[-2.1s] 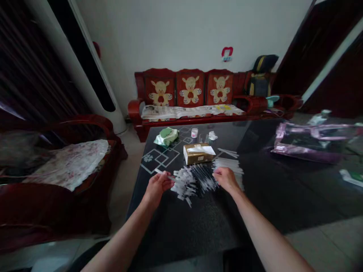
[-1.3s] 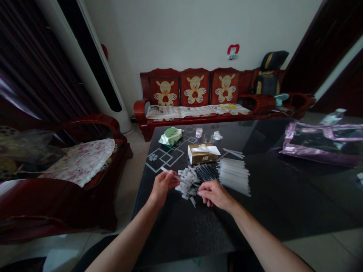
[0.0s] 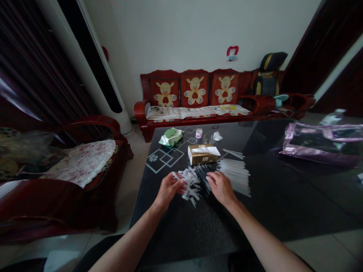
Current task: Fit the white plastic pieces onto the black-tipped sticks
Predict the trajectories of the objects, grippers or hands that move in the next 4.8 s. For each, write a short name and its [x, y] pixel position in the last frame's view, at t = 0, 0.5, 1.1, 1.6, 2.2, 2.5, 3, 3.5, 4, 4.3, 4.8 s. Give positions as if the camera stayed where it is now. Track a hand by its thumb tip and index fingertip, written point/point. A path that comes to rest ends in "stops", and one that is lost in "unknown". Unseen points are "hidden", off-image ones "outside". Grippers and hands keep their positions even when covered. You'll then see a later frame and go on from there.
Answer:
translucent white plastic pen barrel: [179, 178] [188, 187] [189, 187] [190, 187] [191, 187] [190, 188] [189, 187] [188, 186] [188, 186] [189, 189] [189, 186]
left hand: [185, 179]/[182, 179] [186, 182]/[188, 179] [186, 179]/[184, 190] [187, 185]/[190, 188] [186, 183]/[189, 188] [187, 186]/[188, 189] [185, 181]/[185, 191] [186, 181]/[186, 185] [183, 176]/[186, 186] [185, 181]/[190, 183] [185, 177]/[186, 182]
right hand: [208, 178]/[205, 179] [197, 192]/[192, 198] [193, 192]/[197, 200] [196, 190]/[198, 204] [196, 190]/[198, 204] [195, 190]/[198, 205] [195, 192]/[198, 201] [194, 189]/[196, 203] [193, 189]/[195, 202] [195, 190]/[196, 206] [192, 190]/[195, 198]

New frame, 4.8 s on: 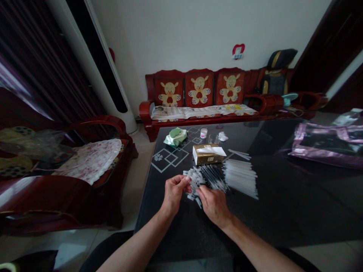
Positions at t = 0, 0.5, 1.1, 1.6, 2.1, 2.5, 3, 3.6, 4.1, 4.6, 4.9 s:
right hand: [197, 190]/[199, 198] [200, 191]/[201, 207] [198, 189]/[200, 201] [199, 190]/[200, 205] [197, 190]/[199, 203] [199, 192]/[201, 210] [197, 190]/[199, 201] [197, 189]/[198, 205] [197, 190]/[199, 204] [198, 190]/[199, 206] [197, 190]/[199, 202]

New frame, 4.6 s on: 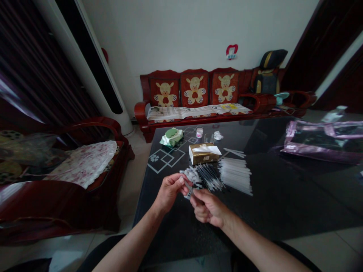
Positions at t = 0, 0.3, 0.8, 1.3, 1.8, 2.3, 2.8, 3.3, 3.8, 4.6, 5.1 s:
translucent white plastic pen barrel: [189, 187] [190, 186] [190, 187] [192, 190] [195, 195] [212, 181] [220, 184] [219, 189] [216, 184] [178, 182] [175, 181]
left hand: [185, 179]/[189, 182] [185, 177]/[188, 180] [185, 179]/[189, 181] [190, 183]/[194, 186] [177, 171]/[180, 173] [183, 180]/[181, 182] [179, 183]/[180, 179] [176, 182]/[177, 176] [185, 179]/[186, 175] [177, 177]/[179, 180] [175, 176]/[176, 179]
right hand: [194, 189]/[196, 204] [193, 189]/[195, 200] [195, 188]/[194, 203] [194, 190]/[193, 203] [193, 193]/[197, 204] [208, 177]/[206, 184] [214, 175]/[212, 182] [214, 178]/[209, 181] [212, 177]/[208, 178] [203, 192]/[203, 197] [215, 187]/[218, 191]

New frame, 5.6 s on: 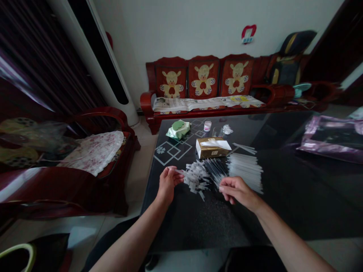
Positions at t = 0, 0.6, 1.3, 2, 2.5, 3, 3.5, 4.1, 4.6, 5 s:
translucent white plastic pen barrel: [178, 172] [178, 171] [180, 172] [188, 176] [196, 181] [196, 179] [190, 174] [195, 178] stops
thin black-tipped pen refill: [218, 186] [216, 192] [215, 194] [209, 189] [207, 187] hidden hidden hidden hidden hidden
left hand: [175, 167]/[176, 168] [172, 166]/[172, 166] [175, 166]/[176, 167] [185, 171]/[186, 174] [188, 173]/[190, 176] [186, 174]/[188, 175] [179, 170]/[181, 172] [184, 173]/[185, 174] stops
right hand: [219, 187]/[222, 193] [221, 196]/[225, 201] [223, 200]/[226, 203] [215, 193]/[219, 197] [213, 189]/[213, 192] [213, 185]/[215, 190] [215, 192]/[215, 192] [213, 183]/[214, 183] [211, 182]/[212, 180] [210, 183]/[211, 181]

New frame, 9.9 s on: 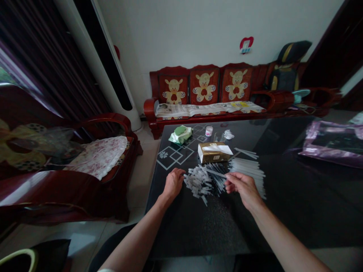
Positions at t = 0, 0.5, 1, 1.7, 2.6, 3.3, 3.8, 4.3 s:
translucent white plastic pen barrel: [218, 175] [221, 176] [221, 171] [225, 169] [212, 176] [217, 173] stops
small white plastic cap: hidden hidden hidden [212, 179] [193, 176] [196, 180] hidden hidden
left hand: [183, 177]/[187, 174] [201, 186]/[205, 187] [214, 186]/[213, 186] [215, 181]/[215, 183] [194, 178]/[191, 177] [197, 186]/[198, 181] [204, 194]/[206, 192] [202, 188]/[203, 188]
right hand: [226, 174]/[226, 176] [231, 175]/[232, 176] [233, 170]/[233, 172] [237, 168]/[236, 171] [225, 174]/[223, 175] stops

